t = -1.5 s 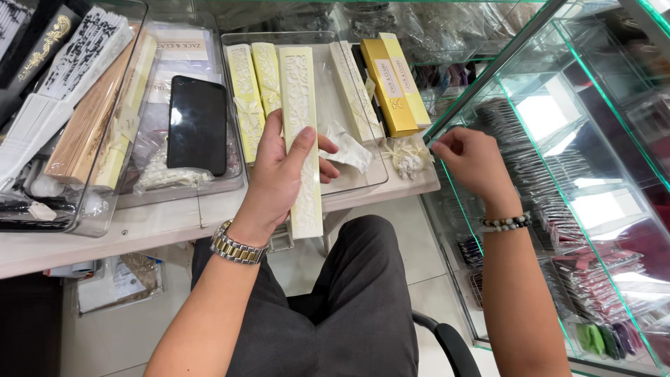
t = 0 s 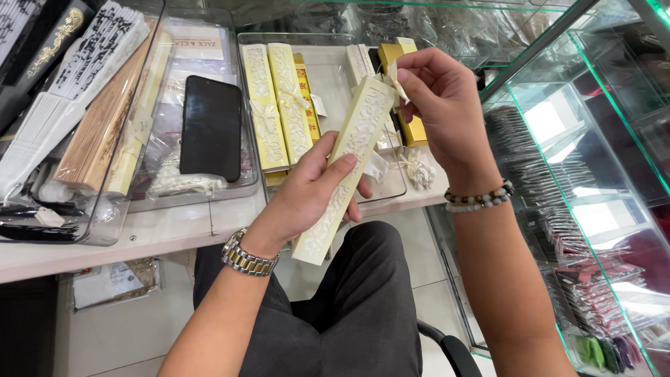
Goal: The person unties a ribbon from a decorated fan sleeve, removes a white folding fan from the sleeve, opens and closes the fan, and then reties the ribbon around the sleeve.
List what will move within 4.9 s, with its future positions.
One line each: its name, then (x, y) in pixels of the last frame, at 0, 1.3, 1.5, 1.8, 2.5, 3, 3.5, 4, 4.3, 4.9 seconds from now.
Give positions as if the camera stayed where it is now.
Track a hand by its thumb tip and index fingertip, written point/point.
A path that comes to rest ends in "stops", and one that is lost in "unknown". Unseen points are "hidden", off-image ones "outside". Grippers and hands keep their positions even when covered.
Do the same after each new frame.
cream ribbon with paper tag: (395, 84) (374, 91) (373, 87) (373, 89) (373, 89) (379, 86) (387, 80) (386, 74) stops
right hand: (397, 72)/(396, 72) (385, 81)/(371, 67) (382, 80)/(392, 66) (382, 79)/(380, 88) (382, 77)/(391, 87) (391, 77)/(384, 94) (388, 86)/(396, 97) (390, 77)/(386, 92) (389, 73)/(386, 91) (388, 72)/(389, 92)

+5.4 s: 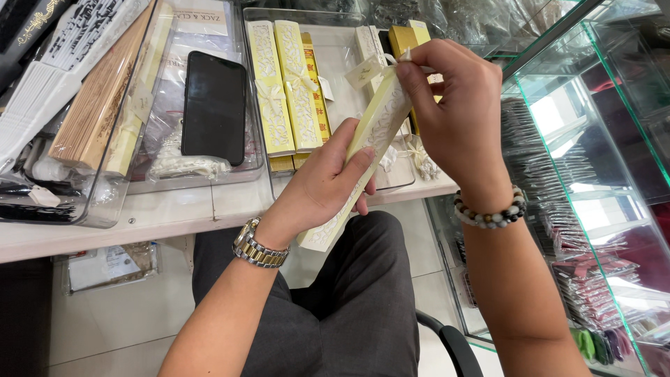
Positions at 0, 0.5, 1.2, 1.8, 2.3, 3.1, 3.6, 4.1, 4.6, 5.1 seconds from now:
pale yellow fan sleeve with white lace pattern: (356, 160) (349, 162) (358, 160) (360, 162) (353, 142) (318, 153) (408, 147) stops
cream ribbon with paper tag: (389, 63) (377, 84) (420, 52) (411, 58) (421, 91) (404, 139) (425, 161) (443, 177) (451, 187) (456, 200)
left hand: (374, 149)/(381, 144) (366, 144)/(369, 149) (368, 145)/(375, 143) (371, 153)/(381, 144) (367, 146)/(372, 121) (339, 128)/(301, 102) (424, 167)/(416, 165) (431, 179)/(429, 177) (441, 190)/(442, 181) (439, 216)/(451, 187)
right hand: (406, 62)/(404, 75) (386, 78)/(386, 66) (431, 50)/(423, 63) (426, 48)/(415, 44) (426, 91)/(422, 95) (419, 144)/(427, 142) (430, 163)/(433, 161) (443, 200)/(441, 169) (440, 205)/(443, 192) (461, 199)/(446, 211)

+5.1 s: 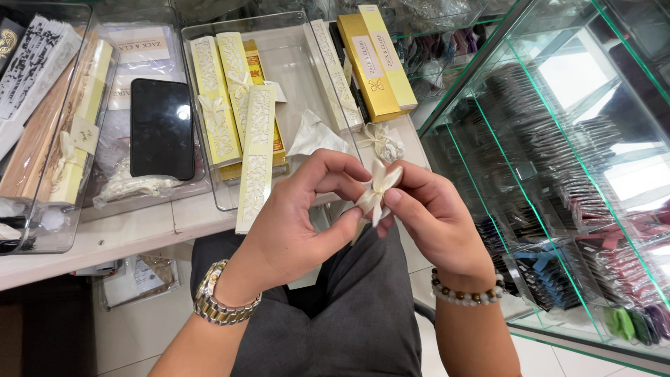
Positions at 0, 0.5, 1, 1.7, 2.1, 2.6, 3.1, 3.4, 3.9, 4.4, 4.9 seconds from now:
cream ribbon with paper tag: (377, 193) (370, 201) (371, 206) (374, 205) (376, 199) (369, 193) (353, 188) (347, 185) (350, 188) (354, 185) (351, 190)
left hand: (359, 212)/(363, 180) (368, 208)/(366, 189) (365, 199)/(368, 203) (374, 207)/(364, 212) (368, 199)/(356, 195) (357, 201)/(353, 203) (342, 197)/(333, 198) (339, 194)/(327, 192) (342, 190)/(336, 195) (348, 198)/(342, 198) (343, 202)/(335, 205)
right hand: (384, 191)/(374, 204) (377, 205)/(377, 217) (379, 203)/(391, 205) (383, 204)/(393, 214) (383, 198)/(396, 209) (372, 198)/(380, 213) (348, 192)/(362, 200) (342, 188)/(356, 196) (357, 188)/(364, 196) (356, 188)/(366, 198) (356, 197)/(364, 202)

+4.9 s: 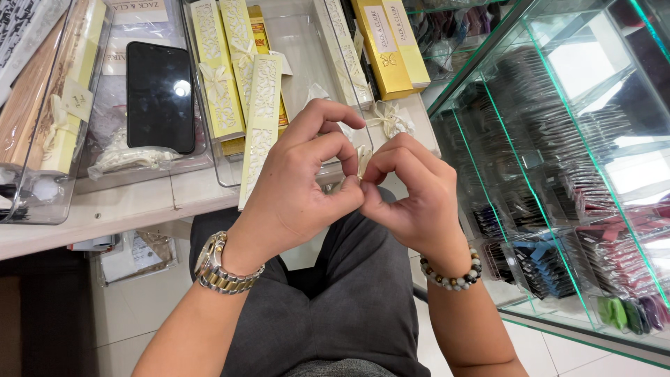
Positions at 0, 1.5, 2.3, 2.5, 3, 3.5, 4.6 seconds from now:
cream ribbon with paper tag: (362, 168) (364, 175) (363, 170) (368, 174) (375, 165) (379, 150) (353, 151)
left hand: (353, 180)/(345, 182) (352, 177)/(349, 180) (355, 179)/(351, 180) (349, 174)/(344, 178) (357, 165)/(350, 171) (357, 150)/(357, 149) (355, 159)/(343, 150)
right hand: (366, 176)/(375, 181) (376, 184)/(385, 184) (364, 172)/(377, 179) (375, 178)/(388, 183) (399, 158)/(405, 155) (387, 157)/(397, 152) (462, 131)/(449, 125)

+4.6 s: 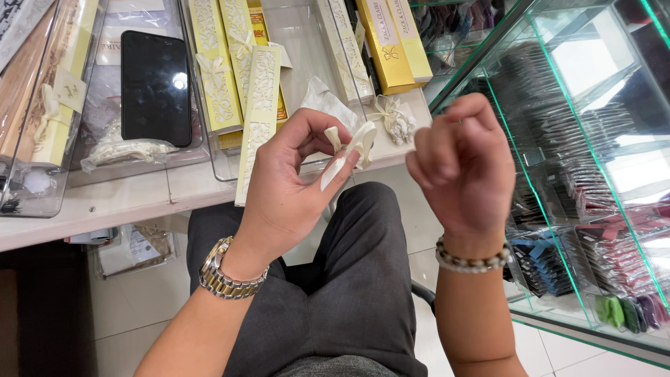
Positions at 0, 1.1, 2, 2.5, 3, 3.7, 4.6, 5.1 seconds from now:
pale yellow fan sleeve with white lace pattern: (259, 125) (259, 125) (259, 125) (259, 125) (259, 125) (259, 125) (259, 125) (285, 118)
cream ribbon with paper tag: (354, 146) (359, 152) (364, 145) (366, 148) (358, 152) (349, 146) (299, 141) (335, 133)
left hand: (356, 153)/(343, 144) (355, 166)/(350, 127) (358, 161)/(334, 127) (358, 157)/(341, 129) (349, 152)/(326, 125) (291, 132)/(293, 122) (218, 128)/(214, 110) (279, 146)/(263, 104)
right hand: (467, 125)/(454, 120) (386, 175)/(390, 178) (396, 144)/(398, 159) (376, 173)/(387, 167) (403, 167)/(398, 168) (416, 139)/(411, 154) (366, 151)/(371, 152) (387, 139)/(381, 138)

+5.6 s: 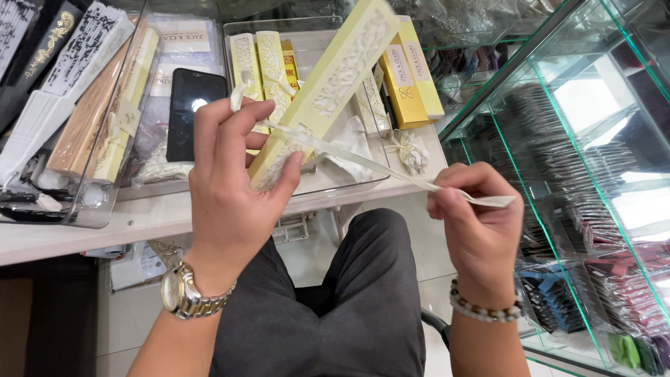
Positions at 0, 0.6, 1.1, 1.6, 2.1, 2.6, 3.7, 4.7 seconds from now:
pale yellow fan sleeve with white lace pattern: (325, 96) (449, 178) (426, 292) (387, 246) (346, 130) (322, 169) (296, 182) (296, 182)
cream ribbon with paper tag: (361, 162) (352, 201) (399, 267) (365, 234) (376, 137) (337, 154) (303, 161) (314, 156)
left hand: (293, 150)/(268, 111) (368, 234)/(343, 174) (374, 294)/(394, 262) (361, 252)/(365, 215) (324, 65)/(322, 56) (308, 110)/(306, 95) (271, 151)/(291, 148) (273, 138)/(266, 119)
right hand: (443, 189)/(443, 193) (461, 180)/(463, 161) (437, 229)/(431, 224) (385, 218)/(396, 217) (383, 84)/(390, 96) (345, 144)/(347, 148) (303, 142)/(313, 133) (339, 113)/(343, 103)

